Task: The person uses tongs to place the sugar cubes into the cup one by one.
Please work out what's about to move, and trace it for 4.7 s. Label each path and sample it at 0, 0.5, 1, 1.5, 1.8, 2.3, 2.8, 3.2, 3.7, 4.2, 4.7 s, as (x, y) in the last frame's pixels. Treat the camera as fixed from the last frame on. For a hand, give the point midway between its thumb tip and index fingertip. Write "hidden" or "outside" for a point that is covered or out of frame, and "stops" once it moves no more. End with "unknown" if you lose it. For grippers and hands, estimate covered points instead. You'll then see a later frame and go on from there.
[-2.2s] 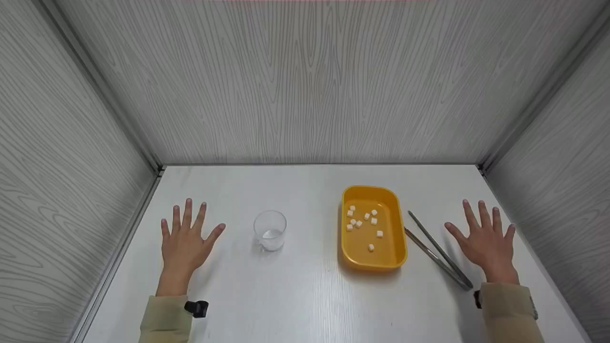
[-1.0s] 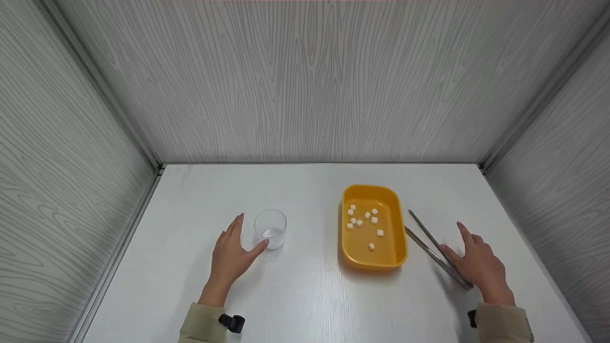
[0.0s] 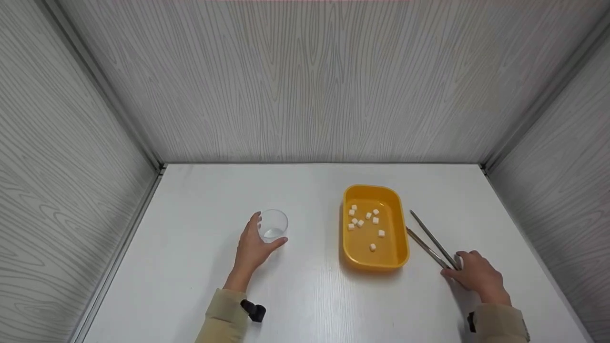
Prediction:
clear plastic cup: (273, 229) (273, 229) (273, 228) (274, 229) (274, 229) (275, 229) (279, 230) (282, 232) stops
metal tongs: (440, 252) (440, 253) (441, 252) (444, 240) (449, 231) (443, 222) (425, 220) (410, 224) (403, 224) (396, 228) (393, 231)
right hand: (445, 259) (446, 260) (449, 260) (456, 253) (458, 247) (449, 228) (435, 232) (423, 232) (410, 230) (407, 236) (406, 239)

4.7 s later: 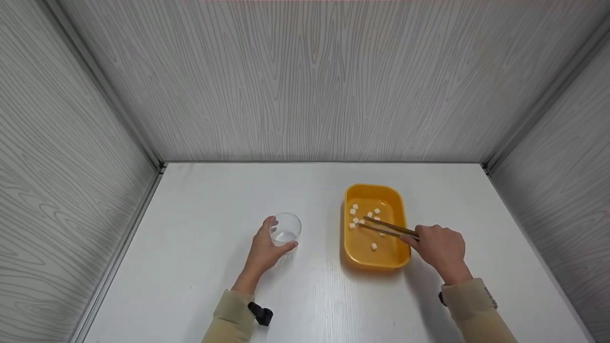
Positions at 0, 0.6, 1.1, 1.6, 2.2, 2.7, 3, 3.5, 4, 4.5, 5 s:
metal tongs: (395, 231) (394, 232) (395, 231) (395, 227) (374, 224) (343, 228) (330, 233) (340, 226) (373, 216) (383, 224) (386, 228)
white sugar cube: (362, 221) (361, 222) (363, 220) (363, 212) (339, 207) (306, 216) (292, 222) hidden hidden hidden hidden
right hand: (407, 239) (404, 240) (406, 240) (406, 238) (386, 233) (358, 237) (346, 240) (355, 237) (385, 229) (395, 235) (398, 239)

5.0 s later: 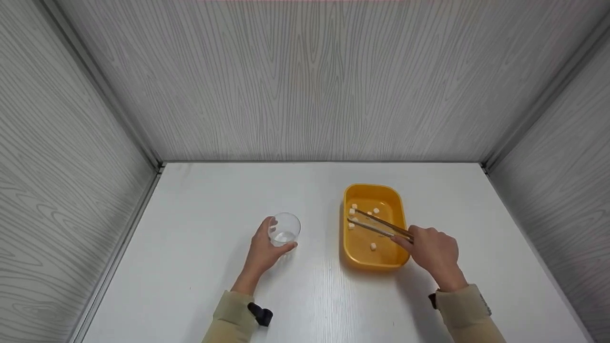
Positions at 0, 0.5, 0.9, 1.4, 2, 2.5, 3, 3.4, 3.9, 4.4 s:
metal tongs: (385, 228) (384, 234) (383, 234) (383, 234) (383, 234) (384, 232) (389, 228) (381, 224) (357, 227) (335, 234)
white sugar cube: (352, 226) (352, 226) (352, 226) (351, 225) (351, 225) (353, 222) (358, 211) (346, 207) (320, 212) (298, 220)
right hand: (397, 239) (396, 242) (395, 242) (395, 243) (395, 242) (396, 241) (399, 239) (391, 235) (369, 236) (350, 242)

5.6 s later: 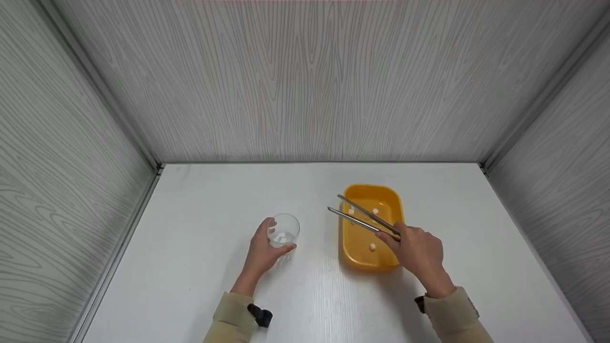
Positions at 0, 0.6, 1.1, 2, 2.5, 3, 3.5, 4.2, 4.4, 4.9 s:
metal tongs: (369, 220) (387, 223) (387, 227) (385, 230) (385, 230) (384, 230) (384, 231) (385, 230) stops
right hand: (382, 234) (399, 236) stops

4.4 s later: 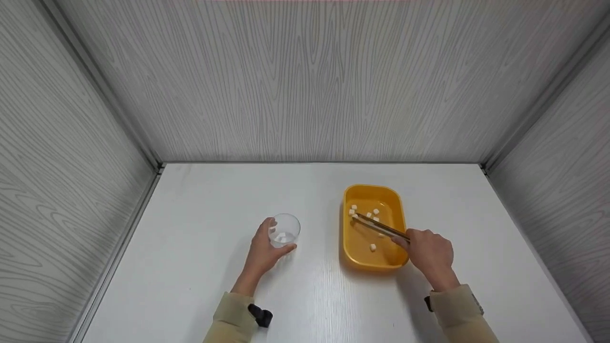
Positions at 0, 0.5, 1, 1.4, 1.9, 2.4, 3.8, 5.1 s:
metal tongs: (385, 230) (388, 227) (387, 225) (385, 223) (364, 225) (340, 229) (366, 228) (397, 243)
white sugar cube: (355, 216) (356, 211) (354, 207) (350, 205) (328, 207) (302, 215) hidden hidden
right hand: (397, 239) (398, 239) (398, 238) (393, 236) (376, 236) (355, 239) (379, 241) (408, 254)

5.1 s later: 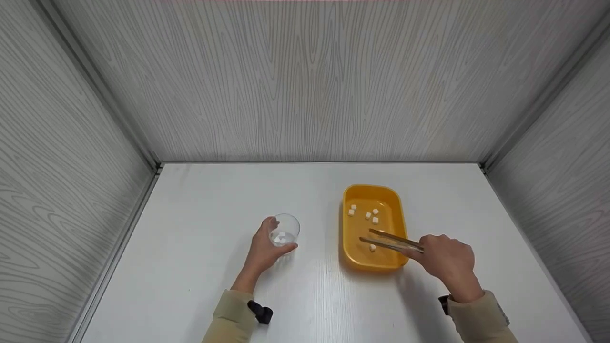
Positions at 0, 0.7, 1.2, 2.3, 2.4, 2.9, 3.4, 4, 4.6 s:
metal tongs: (396, 243) (403, 251) (403, 251) (402, 241) (402, 240) (401, 235) (392, 233) (358, 234) (334, 234)
white sugar cube: (373, 248) (373, 248) (373, 248) (371, 229) (370, 226) (369, 217) (358, 212) (322, 216) (297, 218)
right hand: (408, 254) (416, 262) (417, 262) (415, 254) (415, 252) (410, 244) (398, 242) (367, 244) (345, 242)

